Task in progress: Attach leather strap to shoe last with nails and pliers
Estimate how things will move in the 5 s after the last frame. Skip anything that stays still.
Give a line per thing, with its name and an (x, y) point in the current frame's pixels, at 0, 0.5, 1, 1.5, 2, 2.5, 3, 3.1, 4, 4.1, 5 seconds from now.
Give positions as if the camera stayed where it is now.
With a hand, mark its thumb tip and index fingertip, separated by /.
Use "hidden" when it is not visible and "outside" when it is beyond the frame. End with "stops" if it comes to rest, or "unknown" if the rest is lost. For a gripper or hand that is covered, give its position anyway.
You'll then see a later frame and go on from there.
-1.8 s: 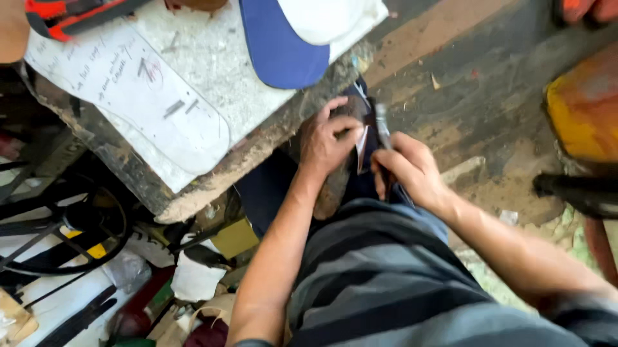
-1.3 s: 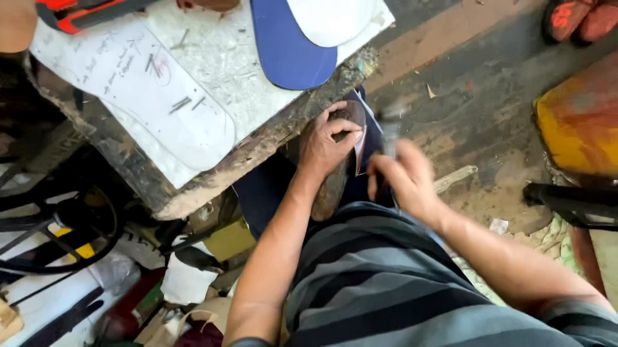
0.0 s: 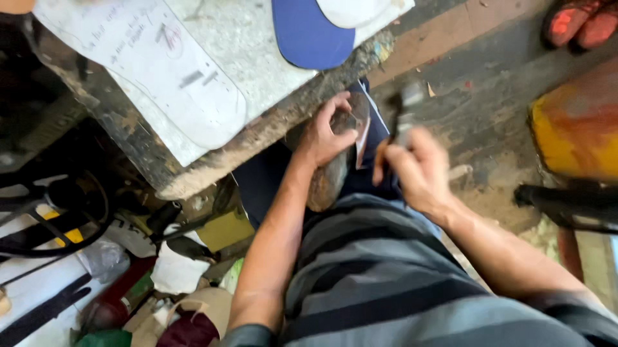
wooden shoe last: (338, 157) (339, 157) (341, 150) (333, 146) (359, 148) (360, 158) (346, 152) (345, 147) (357, 152) (357, 150) (369, 146)
metal lasting pliers: (402, 130) (452, 144) (408, 93) (301, 19) (343, 23) (304, 19) (415, 65) (404, 121) (387, 156) (386, 155) (398, 166)
brown leather strap: (362, 143) (363, 140) (365, 135) (357, 132) (343, 133) (352, 135) (333, 131) (331, 127) (350, 138) (352, 135) (369, 149)
left hand: (356, 130)/(349, 104) (354, 128)/(349, 108) (354, 125)/(348, 96) (333, 162)/(318, 126) (357, 171)/(340, 135) (352, 179)/(339, 137) (345, 184)/(335, 136) (344, 176)/(324, 129) (356, 179)/(341, 130) (356, 179)/(343, 130) (355, 187)/(346, 132)
right hand: (380, 150)/(375, 164) (400, 144)/(385, 162) (401, 108)/(418, 106) (322, 52)/(340, 45) (369, 117)/(378, 96) (325, 62)/(351, 42) (391, 91)/(424, 99) (390, 131)/(415, 142) (390, 170)/(400, 167) (391, 168)/(398, 167) (395, 174)/(408, 170)

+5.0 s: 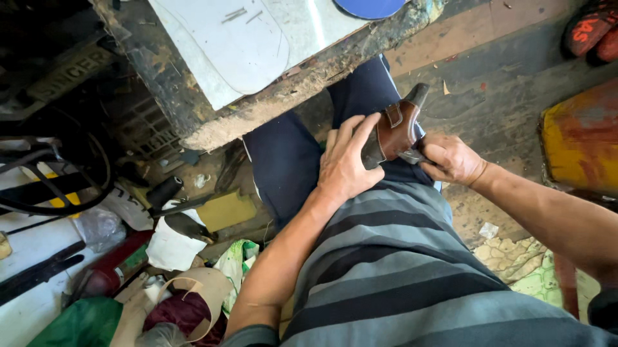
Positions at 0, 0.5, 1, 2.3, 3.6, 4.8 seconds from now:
wooden shoe last: (396, 128) (361, 146) (362, 141) (367, 153) (373, 154) (380, 143)
metal lasting pliers: (417, 156) (388, 137) (384, 146) (399, 159) (420, 129) outside
brown leather strap: (396, 131) (359, 124) (359, 124) (366, 138) stops
left hand: (377, 170)/(374, 112) (356, 160)/(348, 121) (361, 162)/(356, 117) (354, 173)/(359, 124) (370, 152)/(367, 128) (365, 154)/(362, 126)
right hand: (415, 163)/(428, 160) (391, 149)/(406, 142) (383, 160)/(399, 154) (399, 175)/(415, 171) (411, 146)/(423, 164) outside

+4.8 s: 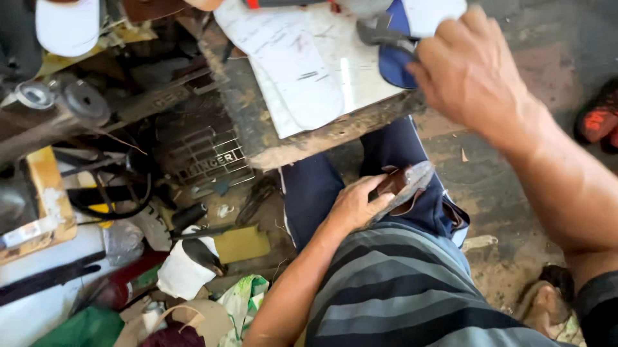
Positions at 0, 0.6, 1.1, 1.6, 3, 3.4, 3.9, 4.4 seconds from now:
wooden shoe last: (404, 189) (401, 187) (390, 202) (387, 204) (388, 190) (383, 197) (385, 193) (385, 191)
metal lasting pliers: (406, 43) hidden hidden hidden (411, 98) (410, 198) (406, 193) (407, 190)
brown leather strap: (393, 183) (389, 180) (389, 177) (385, 172) stops
left hand: (390, 196)/(388, 173) (389, 197)/(383, 179) (392, 197)/(381, 187) (387, 196)/(381, 189) (380, 187)/(376, 185) (381, 190)/(375, 187) (379, 184)/(375, 181) (379, 183)/(370, 175)
right hand: (408, 70)/(438, 70) (329, 77)/(336, 77) (387, 187)/(391, 186) (381, 191)/(389, 189) (457, 132)/(461, 116) (405, 224)/(397, 215) (398, 211)/(394, 216) (402, 205)/(397, 211)

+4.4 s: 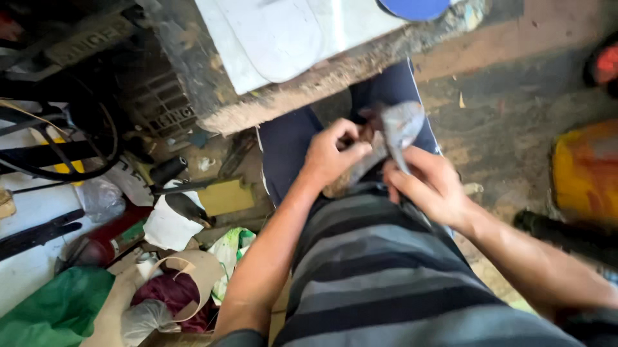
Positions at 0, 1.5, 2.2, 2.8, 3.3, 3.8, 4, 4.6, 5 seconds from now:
metal lasting pliers: (398, 154) (404, 173) (394, 167) (391, 168) (384, 170) (384, 180) (382, 179) (386, 158) (375, 155)
left hand: (367, 141)/(357, 131) (369, 154)/(364, 124) (369, 154)/(365, 125) (369, 153)/(366, 125) (369, 152)/(364, 125) (366, 157)/(362, 130) (365, 156)/(361, 130) (365, 152)/(359, 125) (365, 149)/(359, 121)
right hand: (391, 171)/(385, 178) (416, 179)/(413, 191) (416, 169)/(436, 183) (411, 167)/(428, 184) (400, 168)/(419, 187) (385, 178)/(403, 192) (384, 181)/(398, 195) (385, 160)/(395, 185) (376, 164)/(389, 189)

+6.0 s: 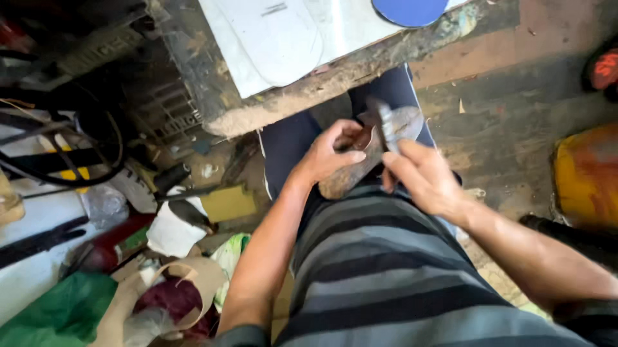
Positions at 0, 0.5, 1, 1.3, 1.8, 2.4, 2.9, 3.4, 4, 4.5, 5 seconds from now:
wooden shoe last: (370, 154) (379, 149) (342, 131) (357, 163) (358, 160) (354, 154) (358, 158) (342, 173) (342, 172) (352, 172) (353, 167)
metal lasting pliers: (389, 141) outside outside outside (340, 4) (384, 71) (375, 167) (366, 172) (367, 173) (377, 176) (374, 182)
brown leather strap: (364, 137) (395, 154) (318, 125) (324, 164) (326, 162) (328, 157) (329, 161) (318, 172) (320, 170) (331, 176) (333, 178)
left hand: (368, 152)/(361, 122) (412, 139)/(403, 104) (330, 94)/(323, 87) (294, 171)/(268, 146) (344, 185)/(329, 151) (343, 174)/(331, 146) (346, 176)/(333, 147) (340, 183)/(325, 157) (339, 180)/(326, 158) (346, 187)/(334, 158) (347, 191)/(338, 156)
right hand: (384, 151)/(392, 175) (362, 25)/(408, 30) (387, 129)/(399, 109) (388, 169)/(367, 128) (372, 64)/(395, 52) (400, 86)/(427, 77) (378, 172)/(394, 181) (367, 176)/(384, 180) (370, 182)/(381, 181) (375, 186)/(392, 186) (380, 190)/(391, 190)

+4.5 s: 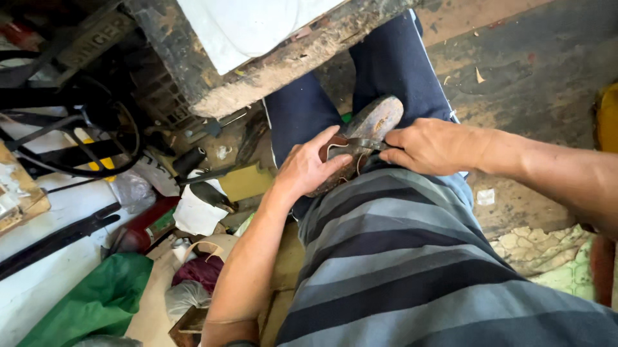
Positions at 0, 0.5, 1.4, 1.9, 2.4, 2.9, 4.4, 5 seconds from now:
metal lasting pliers: (379, 146) (376, 152) (371, 150) (371, 150) (367, 151) (367, 151) (343, 145) (329, 146)
small metal nail: hidden hidden hidden hidden (293, 171) (325, 131) (333, 146) (332, 149)
left hand: (351, 159)/(338, 129) (352, 163)/(341, 127) outside outside (280, 154)/(280, 149) (325, 130)/(327, 124) (330, 154)/(330, 150) (329, 154)/(330, 150)
right hand: (382, 156)/(400, 154) (388, 159)/(400, 159) (380, 159)/(393, 159) (380, 160)/(394, 159) (381, 163)/(395, 160) (380, 159)/(398, 163) (361, 158)/(381, 175) (349, 153)/(358, 171)

